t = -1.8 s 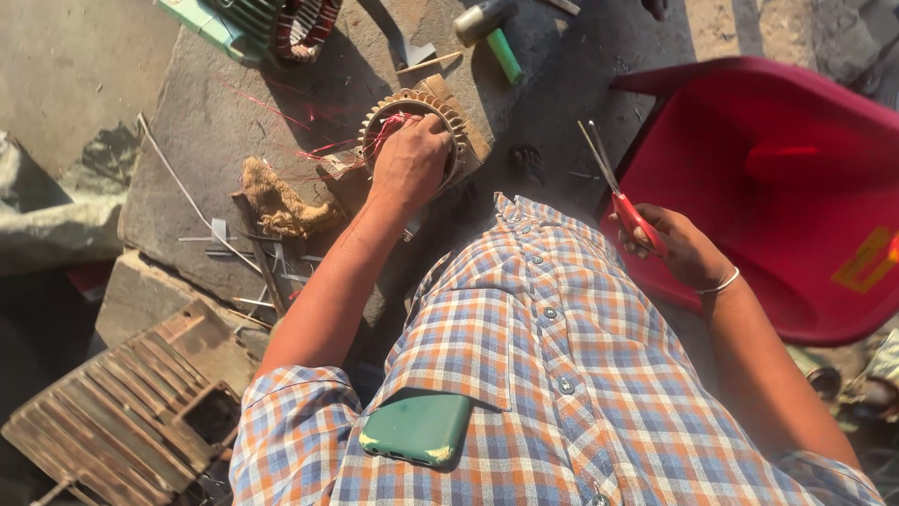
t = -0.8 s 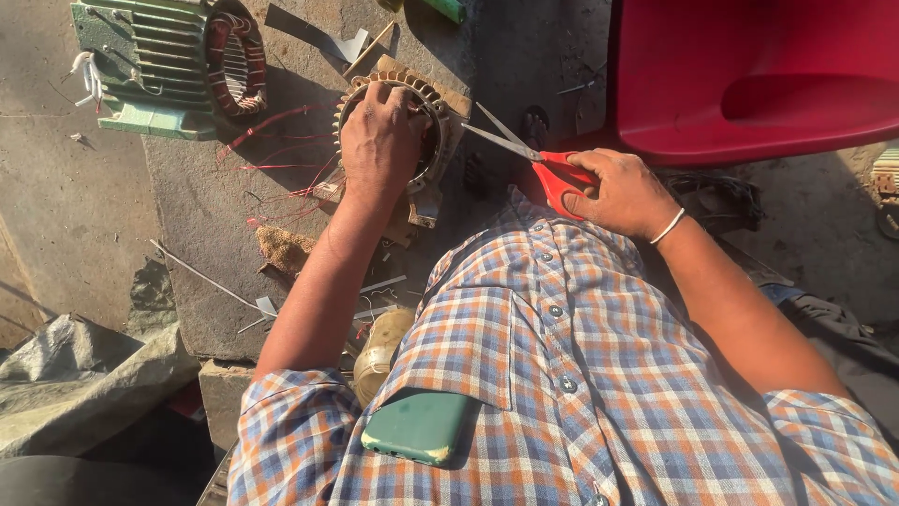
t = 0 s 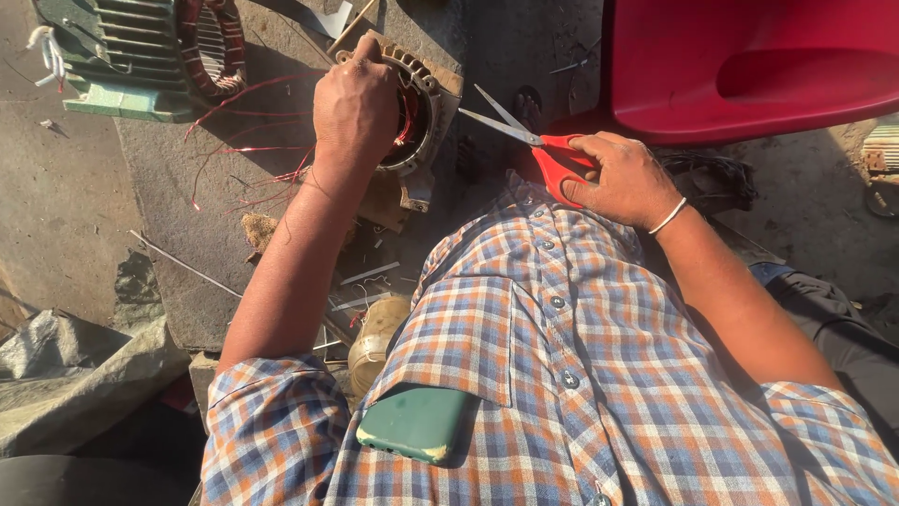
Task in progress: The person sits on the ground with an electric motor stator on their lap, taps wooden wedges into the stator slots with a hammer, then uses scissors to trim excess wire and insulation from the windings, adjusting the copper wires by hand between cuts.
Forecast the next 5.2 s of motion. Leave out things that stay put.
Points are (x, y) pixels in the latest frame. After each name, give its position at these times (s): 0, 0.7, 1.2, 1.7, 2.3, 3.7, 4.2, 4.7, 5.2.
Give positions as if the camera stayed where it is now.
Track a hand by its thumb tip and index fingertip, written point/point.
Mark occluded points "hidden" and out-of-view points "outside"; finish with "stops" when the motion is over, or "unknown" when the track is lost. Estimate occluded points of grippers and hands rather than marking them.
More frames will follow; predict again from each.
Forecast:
red-handled scissors: (541, 142) (489, 152) (484, 148) (472, 149) (468, 148) (491, 152) (544, 137) (564, 99) (500, 146)
small beige finned motor stator with copper windings: (388, 110) (380, 113) (377, 111) (383, 109) (381, 110) (382, 109) (383, 107) (377, 79) (376, 106)
left hand: (385, 82)/(383, 84) (392, 71)/(388, 60) (402, 99)/(399, 80) (383, 86)/(388, 84) (379, 90)/(385, 86) (382, 99)/(389, 91) (390, 110)/(397, 96) (480, 147)/(502, 110) (424, 121)/(403, 99)
right hand: (563, 186)/(570, 141) (522, 183)/(514, 185) (524, 160)/(505, 188) (515, 155)/(486, 183) (515, 155)/(479, 184) (528, 183)/(494, 199) (573, 170)/(545, 179) (588, 136)/(558, 143) (541, 163)/(531, 195)

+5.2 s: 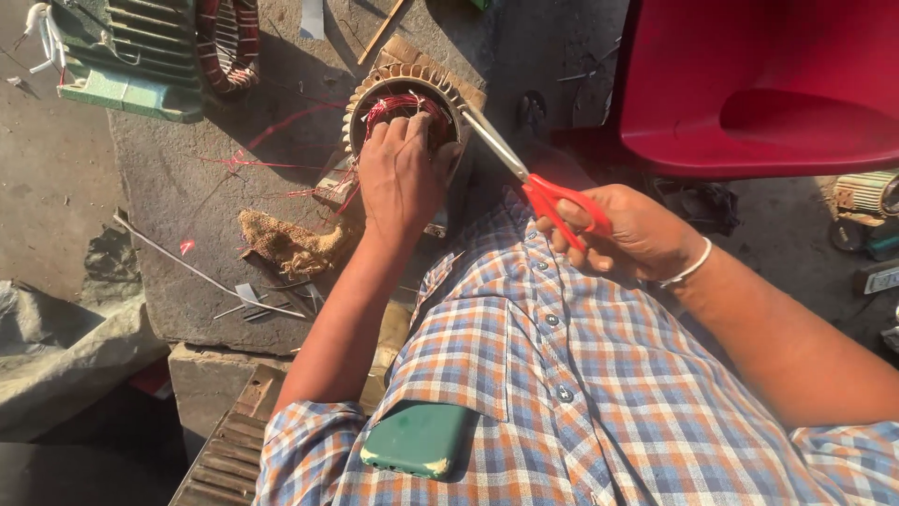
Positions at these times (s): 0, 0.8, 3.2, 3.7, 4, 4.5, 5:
red-handled scissors: (527, 179) (487, 181) (475, 157) (477, 154) (478, 149) (581, 167) (502, 173)
right hand: (568, 202)/(550, 228) (505, 211)/(503, 235) (473, 177)/(499, 197) (477, 172)/(502, 195) (481, 170)/(497, 186) (588, 205)/(576, 214) (521, 203)/(527, 226)

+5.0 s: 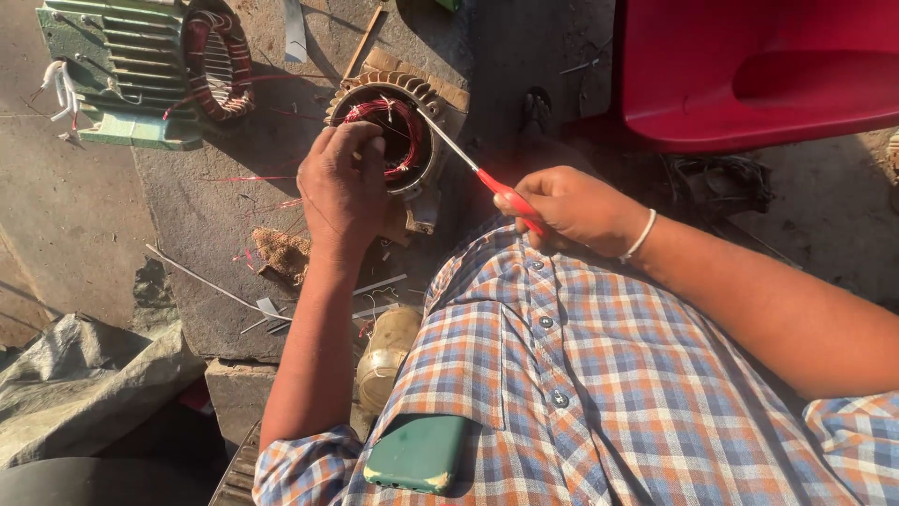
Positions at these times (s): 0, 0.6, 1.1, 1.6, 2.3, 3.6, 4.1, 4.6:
red-handled scissors: (478, 170) (456, 141) (507, 151) (560, 108) (557, 14) outside outside outside
small beige finned motor stator with copper windings: (385, 134) (390, 136) (391, 138) (394, 134) (393, 122) (376, 121) stops
left hand: (379, 141)/(378, 134) (402, 198)/(401, 194) (411, 204)/(408, 192) (396, 127)/(389, 106) (425, 196)/(398, 187) (372, 160)/(346, 141) (370, 110)/(370, 120) (360, 114)/(361, 90)
right hand: (499, 199)/(511, 223) (462, 160)/(493, 186) (526, 186)/(529, 189) (577, 142)/(567, 153) (583, 49)/(563, 65) outside outside outside

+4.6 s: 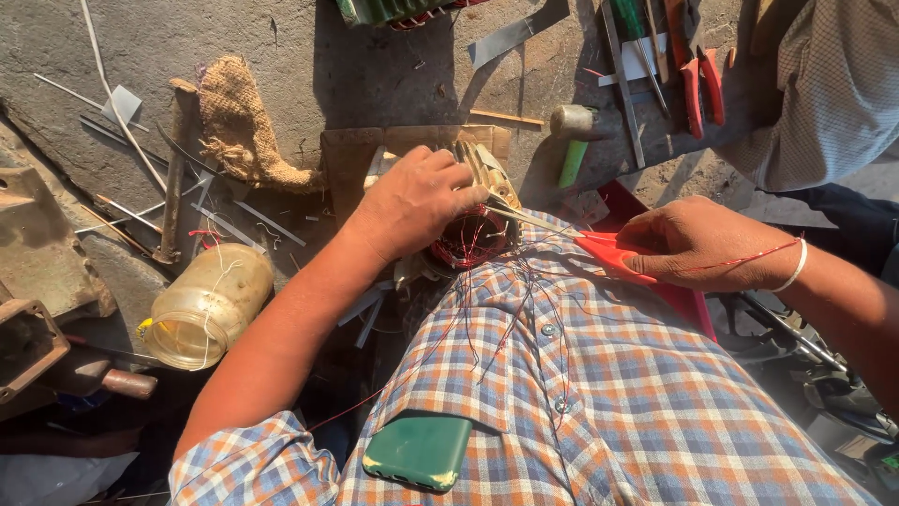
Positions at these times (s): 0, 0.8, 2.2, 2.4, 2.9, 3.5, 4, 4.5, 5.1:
red-handled scissors: (579, 236) (561, 236) (556, 203) (556, 202) (594, 165) (590, 235) (591, 239) (606, 219) (608, 230)
left hand: (459, 197)/(480, 189) (457, 200)/(464, 191) (462, 198)/(472, 181) (462, 200)/(474, 181) (319, 162)/(317, 130) (446, 203)/(468, 191) (459, 191)/(456, 185) (381, 222)/(388, 201) (461, 193)/(449, 188)
right hand: (617, 263)/(614, 237) (596, 273)/(601, 237) (608, 212)/(589, 201) (615, 205)/(586, 198) (629, 220)/(603, 188) (641, 271)/(605, 260) (638, 275)/(607, 260) (650, 258)/(612, 248) (645, 277)/(621, 261)

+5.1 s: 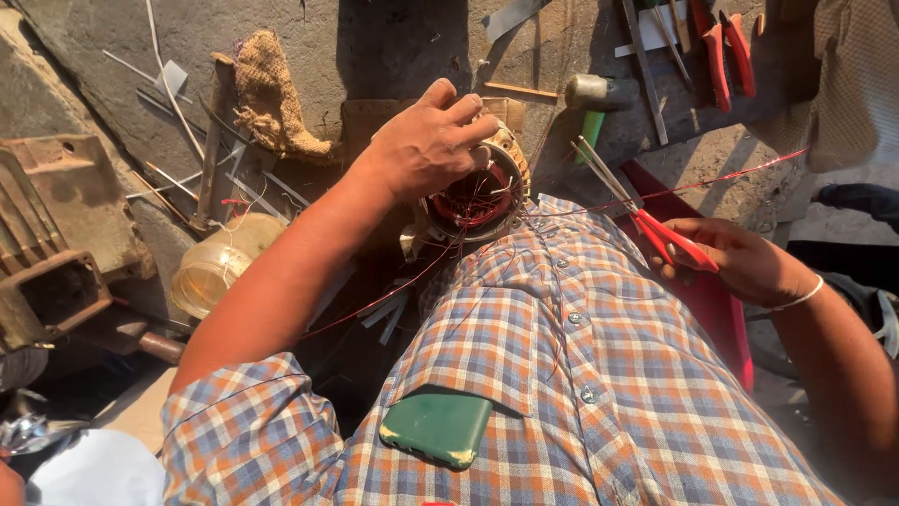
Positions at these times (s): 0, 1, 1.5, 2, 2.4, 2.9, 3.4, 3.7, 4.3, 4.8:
red-handled scissors: (634, 209) (630, 110) (635, 48) (648, 39) stops
small beige finned motor stator with copper windings: (471, 183) (476, 179) (480, 178) (473, 175) (473, 175) (473, 175) (473, 175) (473, 175) (475, 162) (472, 172)
left hand: (475, 161)/(463, 157) (441, 202)/(459, 161) (442, 161)/(437, 152) unknown
right hand: (674, 256)/(648, 242) (634, 147)/(638, 132) (644, 68)/(658, 46) (704, 121)/(707, 112) (716, 53)/(724, 34) outside outside outside outside outside

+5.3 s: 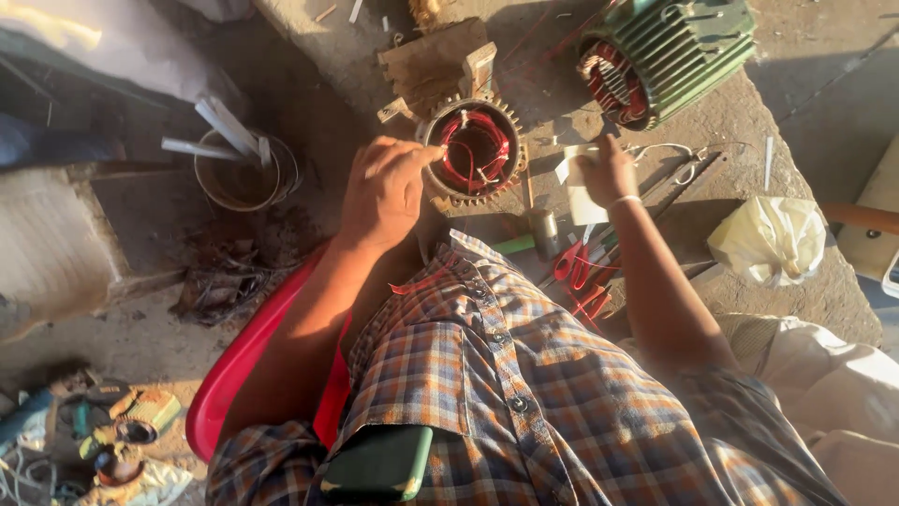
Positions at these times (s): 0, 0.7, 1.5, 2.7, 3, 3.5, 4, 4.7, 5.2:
small beige finned motor stator with copper windings: (472, 148) (467, 163) (466, 165) (475, 156) stops
white insulation paper sheet: (586, 197) (576, 189) (576, 189) (576, 189) (576, 189) (576, 189) (576, 189) (585, 194) (605, 181)
left hand: (419, 168)/(439, 152) (496, 139)/(495, 142) (475, 139)/(496, 149) (447, 166)/(452, 165) (448, 164)/(458, 166) (438, 163)/(458, 166) (424, 193)/(443, 198) (391, 188)/(407, 176) (441, 141)/(439, 125)
right hand: (576, 151)/(597, 126) (485, 166)/(501, 154) (492, 168)/(495, 156) (434, 183)/(443, 189) (437, 179)/(443, 174) (433, 201)/(438, 182) (573, 225)/(589, 218) (576, 180)/(616, 169) (609, 150)/(610, 141)

